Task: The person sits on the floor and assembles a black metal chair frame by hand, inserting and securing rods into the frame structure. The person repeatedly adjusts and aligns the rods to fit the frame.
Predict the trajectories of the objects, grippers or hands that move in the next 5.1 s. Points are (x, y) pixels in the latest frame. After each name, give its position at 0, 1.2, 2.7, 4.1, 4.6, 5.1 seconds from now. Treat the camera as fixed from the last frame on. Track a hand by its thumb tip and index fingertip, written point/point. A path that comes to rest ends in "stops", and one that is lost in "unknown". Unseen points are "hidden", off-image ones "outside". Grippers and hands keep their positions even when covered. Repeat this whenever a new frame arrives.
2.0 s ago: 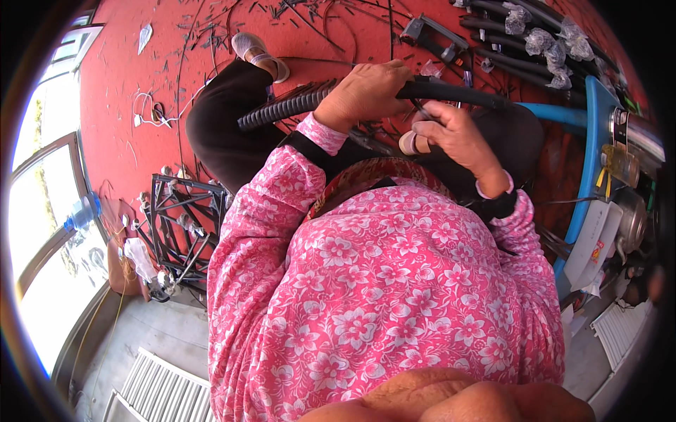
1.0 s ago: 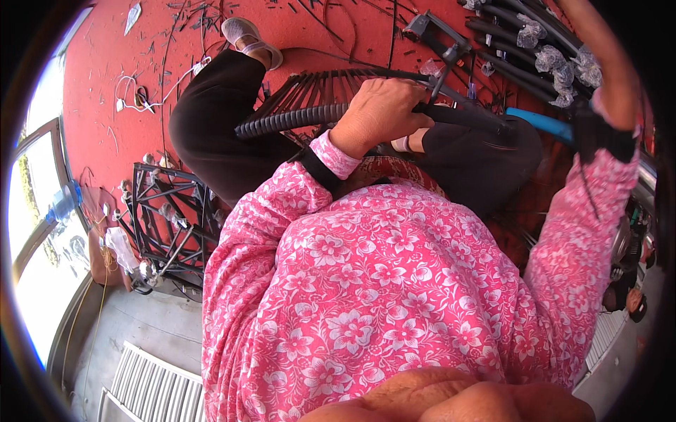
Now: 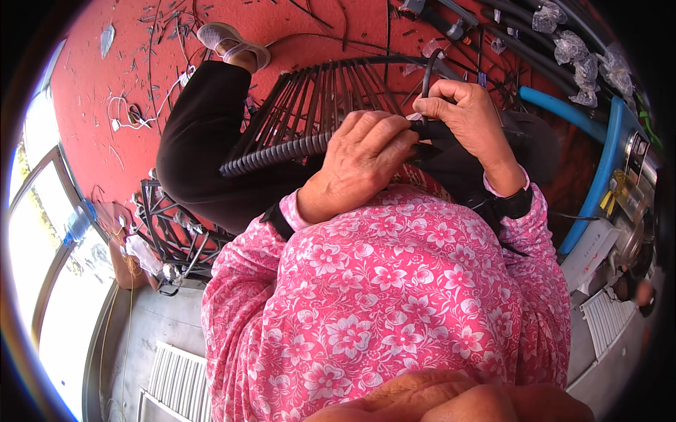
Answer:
black metal chair frame with woven strips: (327, 116) (376, 47) (113, 129) (84, 239) (93, 254) (75, 181)
long black plastic rattan strip: (428, 76) (528, 60) hidden (35, 200) (53, 123) outside
left hand: (406, 155)/(413, 134) outside unknown
right hand: (420, 103)/(428, 112) (526, 119)/(512, 104) (545, 83)/(546, 82) unknown

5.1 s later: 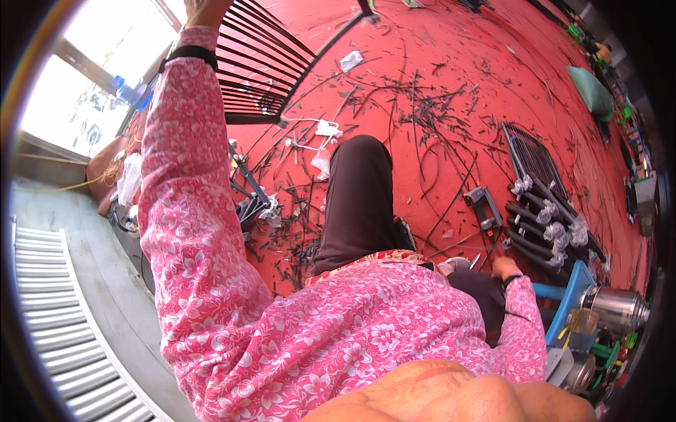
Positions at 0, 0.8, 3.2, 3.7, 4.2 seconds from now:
black metal chair frame with woven strips: (269, 58) (288, 44) hidden hidden hidden
long black plastic rattan strip: (454, 164) (435, 16) (400, 140) (396, 150) (428, 96)
right hand: (489, 269)/(494, 266) (497, 63)/(497, 55) (417, 189)/(411, 185) (407, 192)/(398, 188) (412, 122)/(411, 132)

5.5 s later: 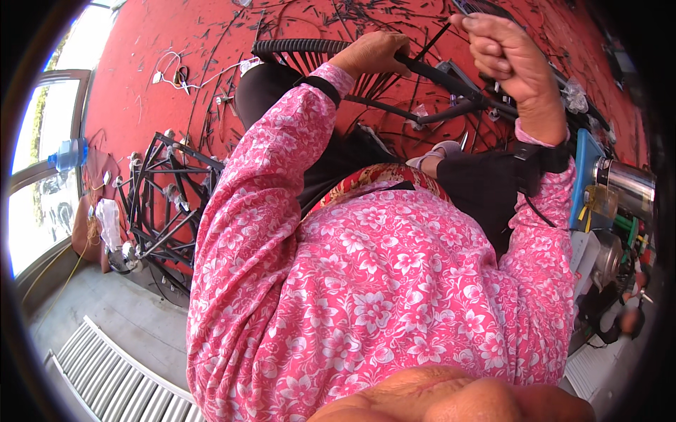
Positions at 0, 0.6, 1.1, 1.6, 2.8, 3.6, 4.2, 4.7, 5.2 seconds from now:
black metal chair frame with woven strips: (370, 76) (373, 81) (362, 78) (351, 78) (373, 87) (356, 76) (376, 83) stops
long black plastic rattan strip: (435, 39) (431, 44) (429, 46) (424, 48) (481, 92) (418, 64) (417, 93) (424, 89) (428, 46)
left hand: (409, 73)/(403, 52) (408, 78)/(403, 58) (408, 83)/(404, 66) (406, 88)/(404, 67) (410, 84)/(410, 70) (413, 85)/(411, 65) (421, 83)/(421, 66) (410, 80)/(419, 67) (416, 69)/(419, 55)

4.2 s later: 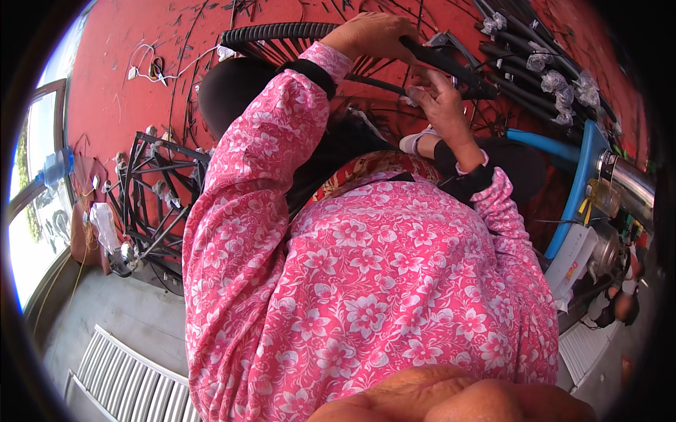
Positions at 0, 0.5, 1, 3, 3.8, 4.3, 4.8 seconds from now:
black metal chair frame with woven strips: (364, 61) (361, 59) (362, 61) (340, 25) (303, 14) (275, 22) (269, 29)
long black plastic rattan strip: (410, 72) (418, 68) (421, 19) (387, 15) outside outside outside
left hand: (414, 61)/(414, 42) (402, 57)/(411, 43) (409, 46)/(412, 30) outside (237, 20)/(222, 10) (239, 16)/(220, 6) (259, 4)/outside
right hand: (410, 87)/(413, 68) (413, 84)/(426, 87) (415, 25)/(421, 31) (399, 73)/(409, 61) (554, 45)/(530, 51) unknown

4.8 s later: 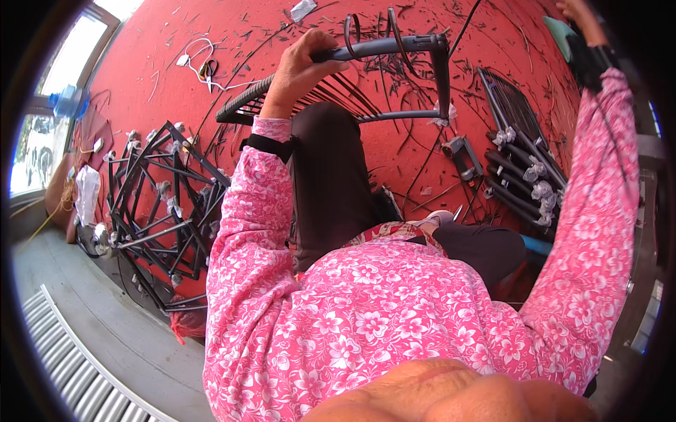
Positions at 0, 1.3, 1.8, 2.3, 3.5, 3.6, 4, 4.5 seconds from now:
black metal chair frame with woven strips: (343, 90) (304, 57) (282, 73) (313, 79) (319, 8) (336, 10) (356, 46) (358, 51)
long black plastic rattan strip: (465, 26) (373, 115) (366, 142) (494, 50) (421, 14) (439, 22) (474, 63) (471, 68)
left hand: (345, 66)/(333, 47) (283, 26)/(271, 25) (245, 33)/(231, 38) (307, 51)/(292, 43) unknown
right hand: outside (446, 220)/(451, 219) (493, 260)/(490, 262) (611, 69)/(614, 73) (497, 116)/(487, 89) (487, 102)/(480, 70) (459, 117)/(462, 94) (478, 115)/(468, 101)

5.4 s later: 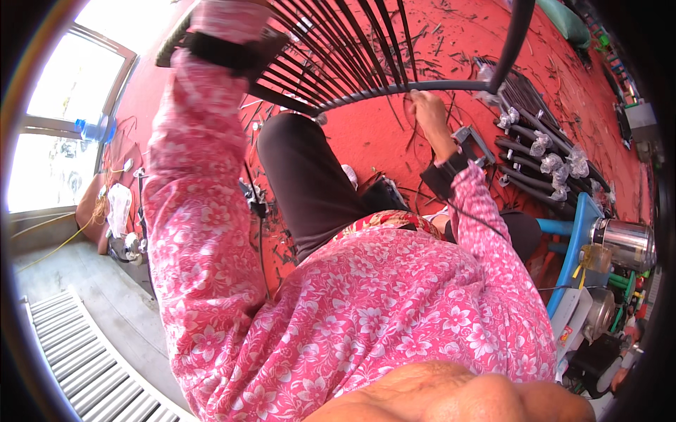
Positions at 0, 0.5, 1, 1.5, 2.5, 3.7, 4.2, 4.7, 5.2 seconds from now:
black metal chair frame with woven strips: (349, 53) (373, 100) (376, 123) (381, 130) (376, 131) (381, 131) (380, 131) (380, 128) (370, 123)
long black plastic rattan strip: (410, 53) (424, 161) (457, 121) (446, 118) (452, 117) (557, 107) (451, 116) (450, 111) (455, 122)
left hand: outside (427, 95)/(418, 73) (428, 134)/(426, 115) (434, 144)/(426, 128) (436, 146)/(438, 131) (443, 148)/(437, 134) (442, 149)/(437, 138) (441, 147)/(445, 133) (446, 144)/(454, 129)
right hand: (413, 91)/(412, 105) (428, 120)/(420, 127) (471, 131)/(462, 139) (459, 102)/(464, 106) (467, 114)/(467, 113) (614, 107)/(592, 93) (444, 124)/(441, 131) (441, 124)/(445, 134) (466, 127)/(461, 130)

